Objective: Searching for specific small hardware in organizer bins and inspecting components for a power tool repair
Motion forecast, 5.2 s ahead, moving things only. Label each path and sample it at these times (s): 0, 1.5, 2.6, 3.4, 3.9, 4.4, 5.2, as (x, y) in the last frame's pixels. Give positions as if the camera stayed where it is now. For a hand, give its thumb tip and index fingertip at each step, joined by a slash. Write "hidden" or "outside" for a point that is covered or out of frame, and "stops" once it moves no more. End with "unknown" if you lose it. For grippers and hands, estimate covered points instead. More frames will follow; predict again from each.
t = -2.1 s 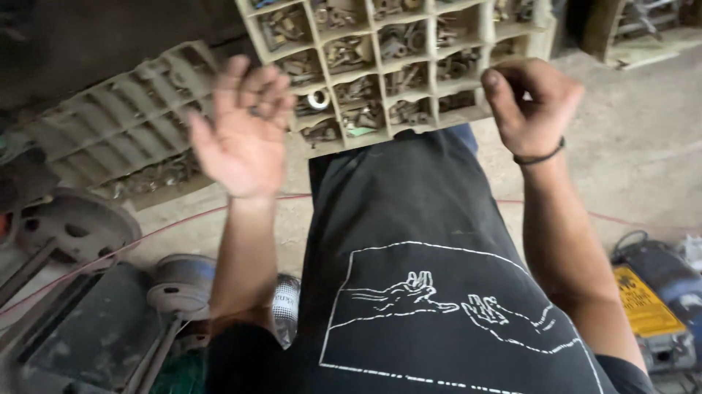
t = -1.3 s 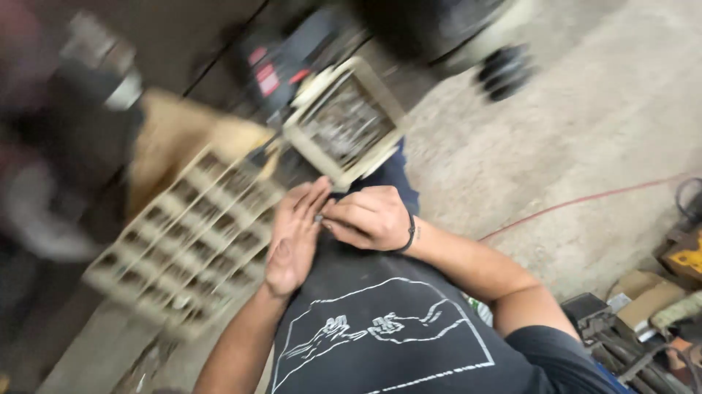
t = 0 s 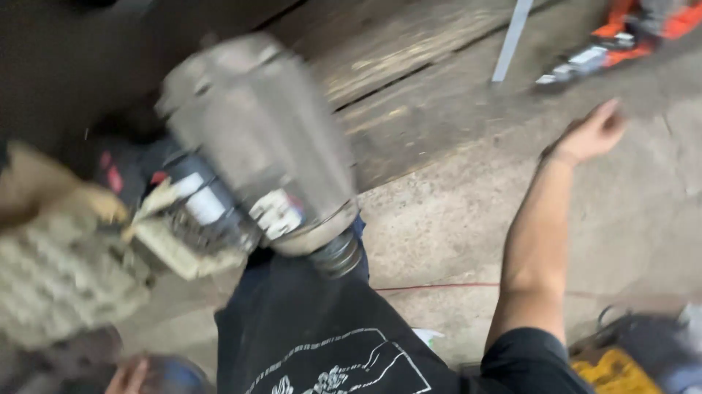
beige compartment tray with white ring: (64, 274) (59, 280) outside stops
left hand: (146, 356)/(146, 356) (45, 344)/(29, 326) (3, 383)/outside (1, 342)/outside outside outside outside
right hand: (617, 103)/(619, 102) (124, 299)/(146, 299) (16, 372)/(0, 332) (63, 347)/(81, 309) (105, 293)/(104, 247) (105, 299)/(108, 244) (99, 298)/(99, 250)

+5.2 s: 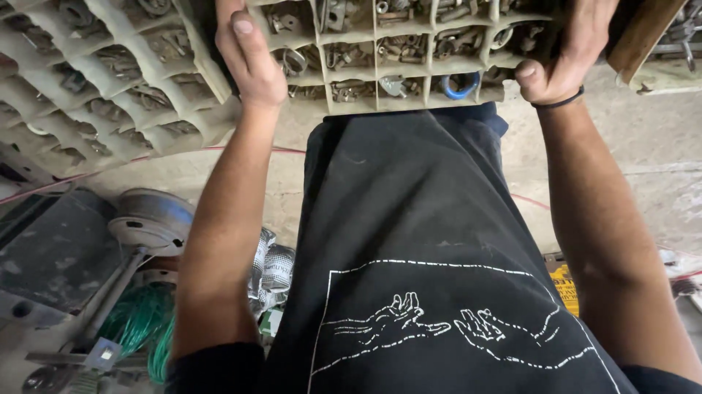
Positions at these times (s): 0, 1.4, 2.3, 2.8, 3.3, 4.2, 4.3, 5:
beige compartment tray with blue ring: (397, 33) (402, 26) outside outside (420, 70) stops
left hand: (238, 23)/outside (248, 13)/outside outside outside unknown
right hand: (527, 75)/outside (527, 57)/outside (513, 53)/outside (510, 59)/outside (495, 106)/(549, 42) outside outside (496, 48)/(497, 45)

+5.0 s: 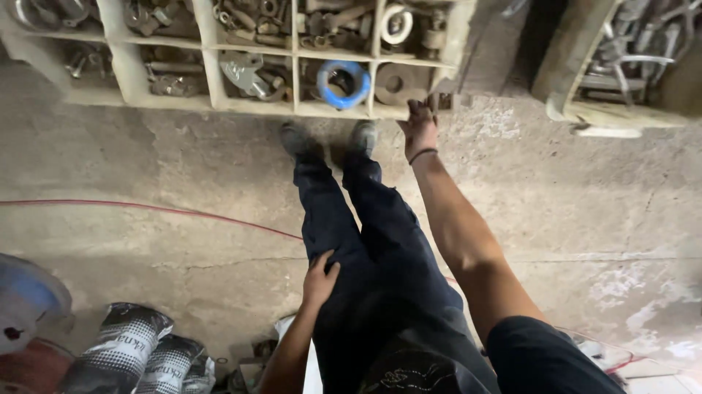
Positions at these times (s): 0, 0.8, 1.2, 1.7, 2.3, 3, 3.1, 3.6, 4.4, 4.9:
beige compartment tray with red and yellow parts: hidden (358, 250) (347, 209) (266, 22) outside outside outside stops
silver hose clamp: hidden hidden (152, 140) (152, 140) (152, 140) (142, 118) (141, 115) (25, 87) (12, 63) (12, 30)
left hand: (338, 264)/(334, 251) (247, 291)/(239, 263) (120, 343)/(127, 250) outside outside outside (15, 111)/(17, 77) outside outside outside
right hand: (415, 118)/(416, 116) (458, 251)/(452, 241) (507, 189)/(505, 155) (567, 97)/(562, 36) outside outside outside (132, 109)/(126, 79) (7, 76)/(46, 92) (58, 93)/(83, 120)

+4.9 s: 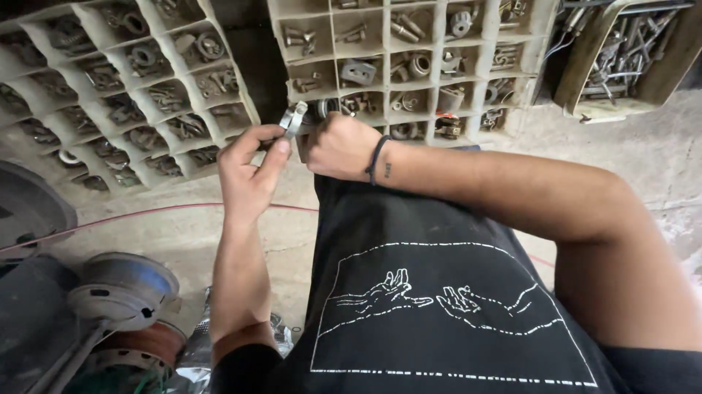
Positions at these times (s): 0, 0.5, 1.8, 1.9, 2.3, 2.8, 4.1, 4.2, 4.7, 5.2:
silver hose clamp: (293, 120) (284, 142) (326, 85) stops
left hand: (285, 140)/(284, 133) (293, 158)/(292, 151) (308, 143)/(324, 144) (301, 145)/(314, 153) (337, 148)/(338, 151) (435, 214)/(446, 201) (438, 201)/(450, 196) (437, 202)/(450, 198) (439, 214)/(454, 209) (589, 257)/(586, 250)
right hand: (318, 147)/(324, 156) (424, 180)/(424, 171) (507, 137)/(501, 130) (508, 138)/(502, 131) (486, 168)/(484, 152) (444, 232)/(424, 209) (433, 220)/(425, 205) (433, 222)/(427, 209) (437, 230)/(431, 219) (548, 261)/(534, 247)

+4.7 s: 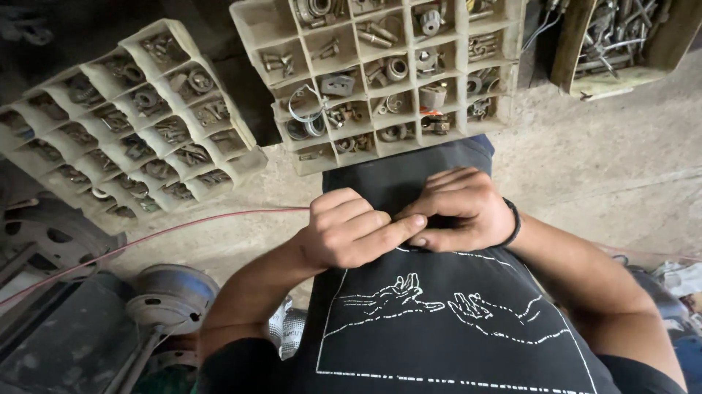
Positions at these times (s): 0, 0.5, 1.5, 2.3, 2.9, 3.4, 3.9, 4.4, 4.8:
left hand: (405, 227)/(423, 219) (565, 257)/(568, 248) outside outside outside outside outside outside outside
right hand: (410, 240)/(407, 228) (535, 259)/(524, 245) outside outside outside outside outside outside outside

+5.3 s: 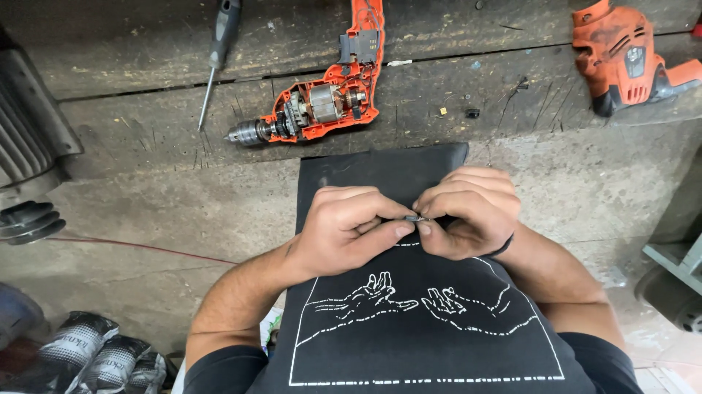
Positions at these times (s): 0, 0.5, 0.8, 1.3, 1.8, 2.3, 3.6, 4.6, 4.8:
small dark carbon brush: (423, 219) (419, 223) (420, 216) (414, 207) (415, 208) hidden (393, 176) (407, 194) (408, 192)
small carbon brush with wire lead: (411, 218) (408, 219) (409, 213) (403, 205) (404, 203) hidden (369, 169) (389, 189) (388, 187)
left hand: (411, 222)/(411, 216) (409, 221)/(407, 217) (408, 216)/(409, 210) (403, 209)/(404, 202) (402, 204)/(404, 196) (391, 194)/(403, 180) (374, 176)/(386, 151) (390, 195)/(397, 166) (390, 195)/(398, 167)
right hand: (413, 219)/(421, 215) (412, 220)/(421, 217) (413, 217)/(417, 212) (411, 210)/(412, 199) (411, 214)/(411, 203) (416, 190)/(411, 181) (402, 175)/(403, 166) (403, 197)/(404, 186) (408, 195)/(409, 184)

